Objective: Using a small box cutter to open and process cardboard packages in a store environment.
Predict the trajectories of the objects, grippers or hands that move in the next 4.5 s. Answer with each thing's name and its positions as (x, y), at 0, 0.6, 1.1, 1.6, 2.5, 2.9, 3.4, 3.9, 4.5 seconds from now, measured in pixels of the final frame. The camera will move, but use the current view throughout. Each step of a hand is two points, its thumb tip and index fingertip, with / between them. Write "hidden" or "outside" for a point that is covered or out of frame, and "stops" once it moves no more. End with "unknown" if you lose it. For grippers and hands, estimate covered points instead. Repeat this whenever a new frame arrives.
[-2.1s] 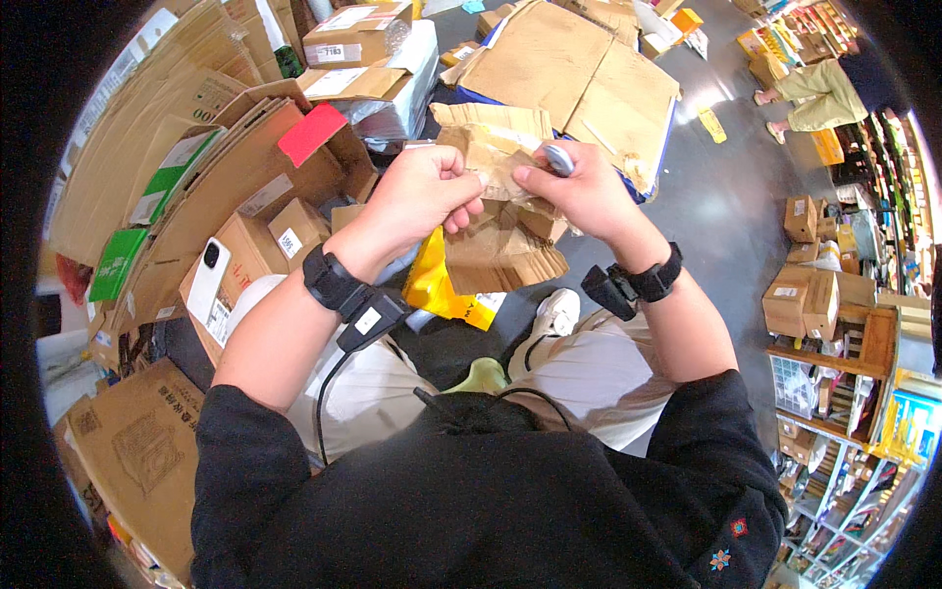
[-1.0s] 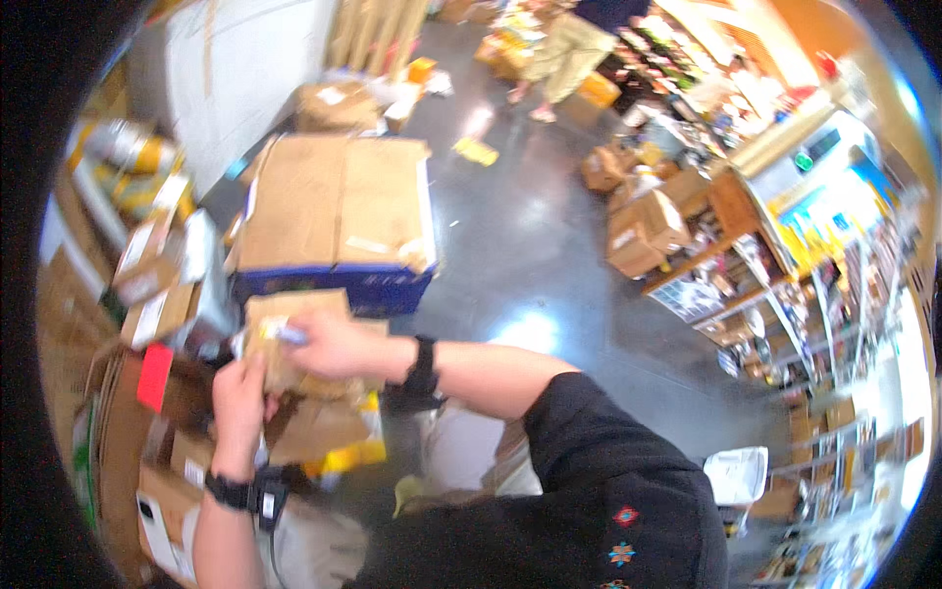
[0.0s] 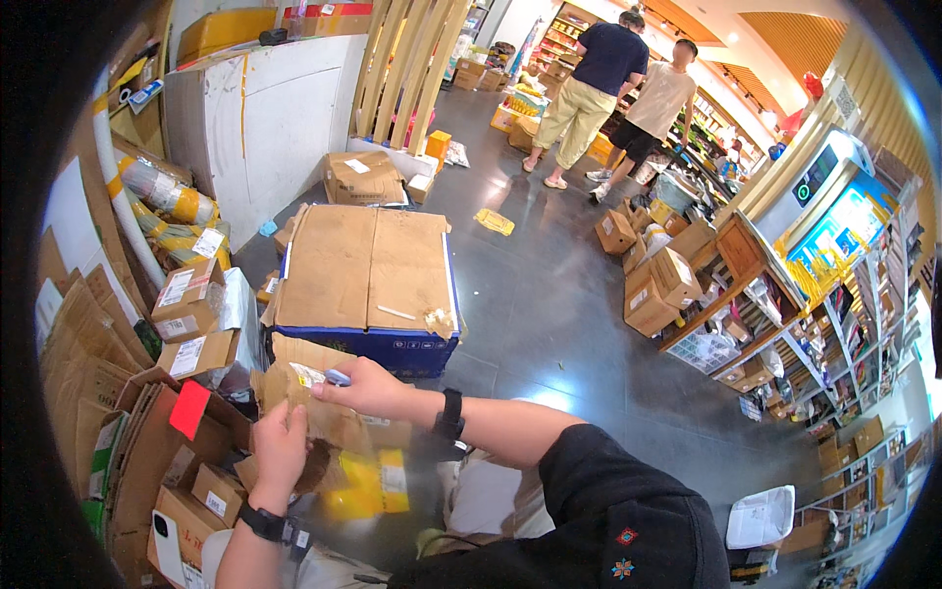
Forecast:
torn brown cardboard box: (309, 401) (300, 391) (329, 367) (299, 374) (266, 392) (274, 387) (313, 400) (283, 357) (340, 371)
small blue-gray box cutter: (337, 377) (328, 390) (333, 383) (349, 383) (363, 357) (342, 390) (356, 371) (352, 377) (348, 385)
left hand: (296, 402)/(302, 412) (312, 412)/(312, 412) (295, 394)/(314, 393) (300, 395)/(298, 380) (270, 380)/(272, 367) (271, 376)/(281, 367) (303, 391)/(306, 402) (306, 387)/(310, 388) (314, 374)/(324, 390)
right hand: (315, 382)/(334, 393) (311, 405)/(333, 397) (317, 395)/(329, 394) (315, 408)/(324, 408) (329, 369)/(328, 377) (312, 413)/(324, 397) (326, 384)/(337, 387) (319, 383)/(324, 393) (342, 400)/(347, 393)

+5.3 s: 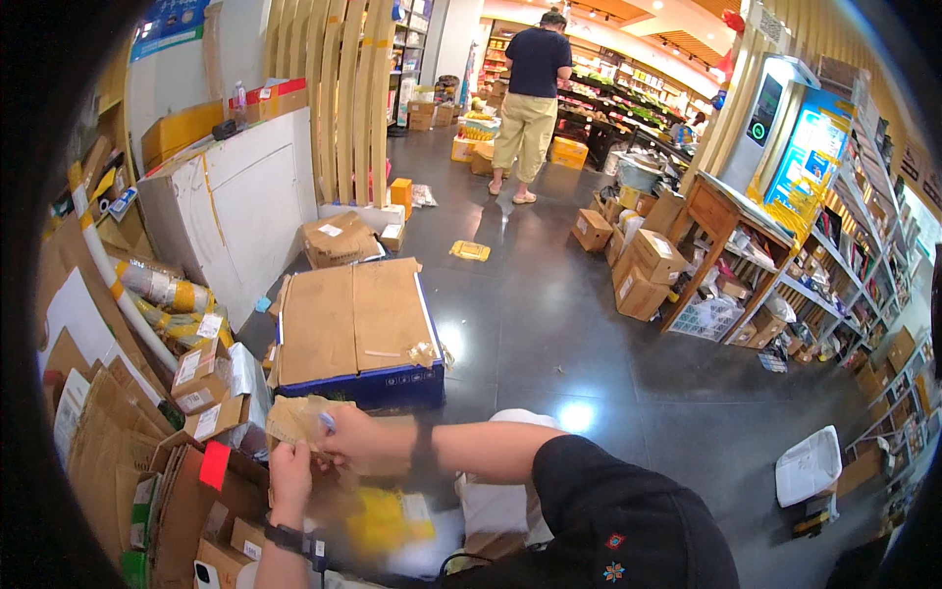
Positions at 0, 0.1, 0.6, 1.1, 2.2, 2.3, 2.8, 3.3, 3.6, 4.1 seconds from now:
torn brown cardboard box: (302, 427) (291, 438) (245, 461) (284, 436) (293, 423) (280, 423) (273, 425) (303, 452) (336, 464) (331, 457)
small blue-gray box cutter: (327, 421) (315, 426) (302, 382) (320, 409) (354, 363) (349, 386) (337, 383) (337, 400) (339, 383) (324, 420)
left hand: (302, 437)/(309, 449) (291, 445)/(300, 455) (246, 447)/(259, 455) (292, 433)/(306, 443) (282, 416)/(298, 444) (279, 413)/(296, 443) (270, 412)/(290, 430) (257, 418)/(270, 428) (284, 414)/(285, 418) (314, 445)/(304, 442)
right hand: (321, 441)/(324, 443) (310, 446)/(314, 448) (284, 391)/(301, 405) (296, 428)/(310, 432) (329, 383)/(339, 386) (325, 412)/(338, 398) (316, 399)/(322, 398) (314, 418)/(317, 408) (316, 405)/(321, 406) (312, 432)/(317, 432)

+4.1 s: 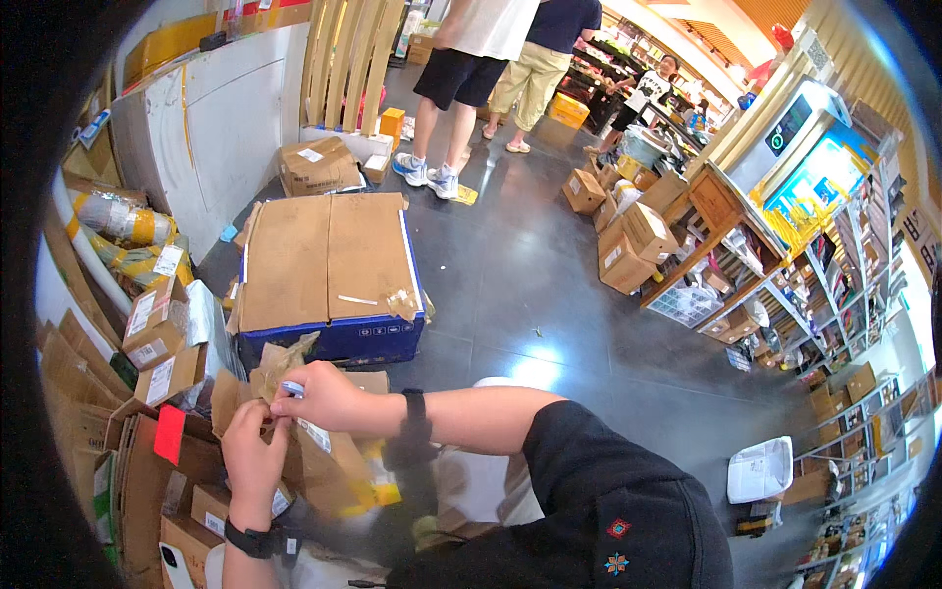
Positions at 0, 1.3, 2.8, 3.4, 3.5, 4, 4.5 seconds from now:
torn brown cardboard box: (302, 434) (298, 439) (310, 453) (287, 441) (286, 435) (336, 395) (329, 431)
small blue-gray box cutter: (293, 389) (307, 391) (307, 353) (356, 294) (355, 289) (342, 298) (347, 294)
left hand: (281, 419)/(269, 415) (288, 415)/(271, 405) (281, 401)/(270, 394) (229, 402)/(226, 401) (235, 400)/(233, 399) (307, 428)/(296, 404) (303, 409)/(305, 391)
right hand: (279, 405)/(285, 403) (292, 403)/(294, 393) (284, 384)/(293, 379) (332, 309)/(335, 303) (331, 307)/(334, 301) (325, 305)/(331, 310) (328, 301)/(325, 300)

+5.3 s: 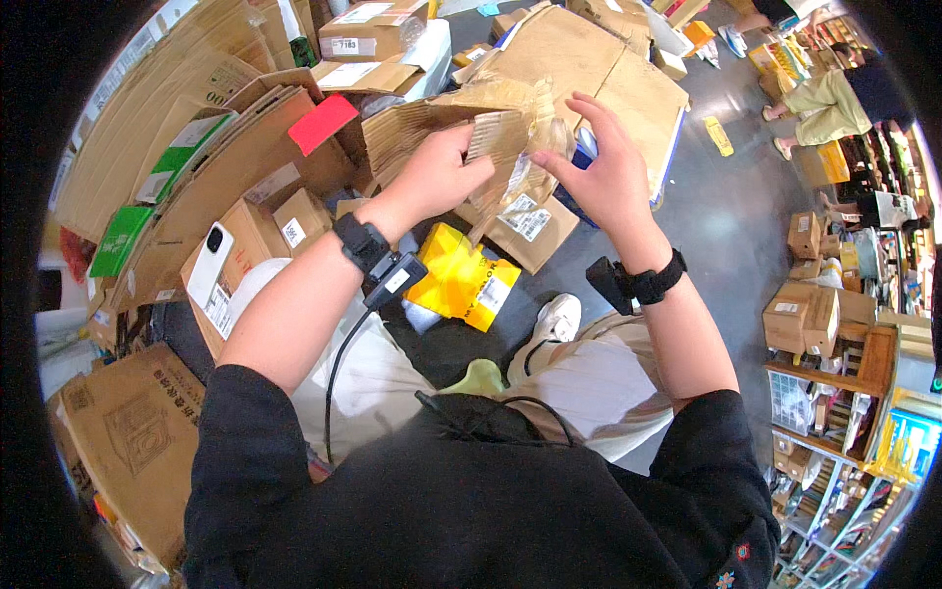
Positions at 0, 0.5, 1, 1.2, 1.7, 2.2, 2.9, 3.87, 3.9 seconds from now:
torn brown cardboard box: (478, 140) (504, 154) (510, 159) (496, 182) (502, 182) (476, 164) (503, 199) (469, 136) (470, 137)
small blue-gray box cutter: (586, 144) (552, 169) (550, 173) (547, 178) (599, 166) (582, 164) (575, 189) (631, 141) (623, 146)
left hand: (489, 157)/(497, 138) (481, 179)/(499, 154) (497, 168)/(493, 135) (483, 172)/(485, 133) (478, 154)/(479, 122) (482, 156)/(483, 119) (481, 166)/(489, 126) (418, 85)/(422, 87) (415, 84)/(420, 86)
right hand: (544, 151)/(573, 107) (527, 177)/(543, 170) (528, 181)/(536, 180) (524, 191)/(534, 185) (564, 183)/(572, 161) (543, 171)/(562, 137) (544, 203)/(563, 196) (599, 130)/(615, 152) (592, 134)/(609, 154)

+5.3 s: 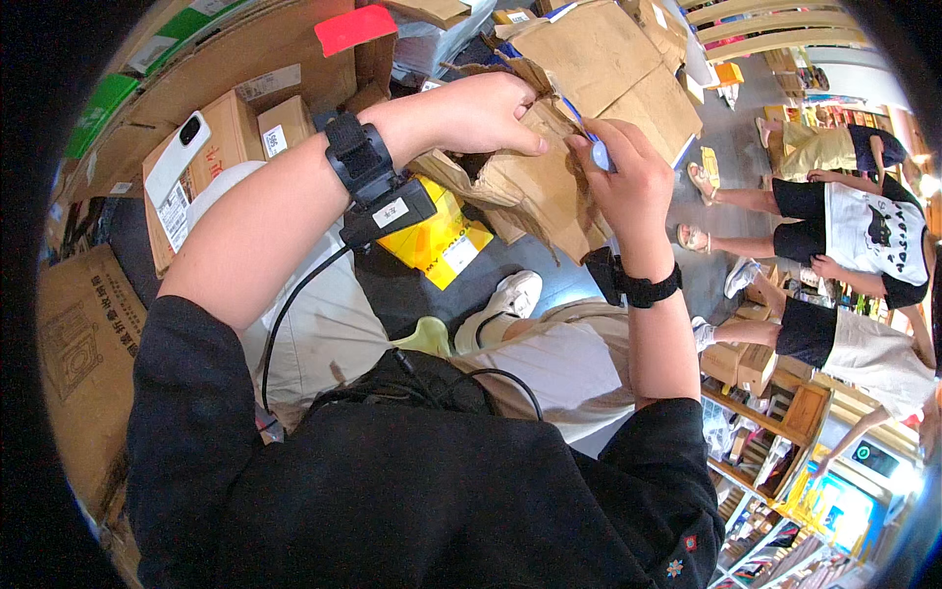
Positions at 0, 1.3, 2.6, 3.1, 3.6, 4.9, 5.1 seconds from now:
torn brown cardboard box: (530, 169) hidden (501, 150) (488, 150) (479, 158) (514, 92) (507, 92)
small blue-gray box cutter: (599, 152) hidden hidden outside hidden hidden hidden
left hand: (543, 145)/(533, 124) (549, 158)/(550, 134) (497, 112)/(496, 97) (491, 108)/(492, 95) (480, 115)/(480, 99) (534, 104)/(531, 77) (521, 102)/(521, 74)
right hand: (580, 136)/(593, 119) (577, 152)/(579, 140) unknown

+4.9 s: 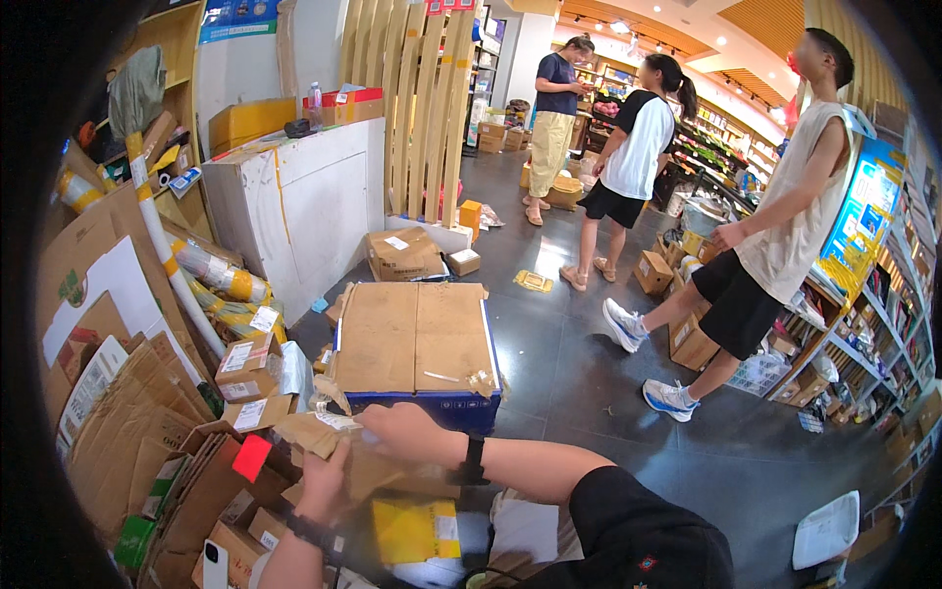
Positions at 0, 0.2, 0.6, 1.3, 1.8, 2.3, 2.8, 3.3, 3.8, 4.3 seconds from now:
torn brown cardboard box: (336, 442) (335, 442) (343, 448) (341, 452) (348, 448) (339, 453) (329, 452) (341, 450) (343, 453) (356, 447)
small blue-gray box cutter: hidden hidden hidden (367, 441) (376, 427) (370, 431) (358, 436) (373, 418) (376, 432) (384, 428)
left hand: (347, 439)/(336, 423) (346, 441)/(335, 424) (353, 443)/(343, 428) (349, 439)/(339, 428) (352, 441)/(342, 429) (344, 441)/(340, 435) (340, 444)/(334, 433) (348, 447)/(342, 436) (349, 453)/(344, 447) (354, 448)/(346, 439)
right hand: (371, 447)/(367, 425) (370, 442)/(367, 426) (377, 449)/(371, 436) (372, 443)/(371, 436) (372, 431)/(376, 425) (361, 442)/(366, 427) (353, 437)/(360, 433) (365, 431)/(377, 428) (372, 462)/(375, 439) (378, 439)/(386, 431)

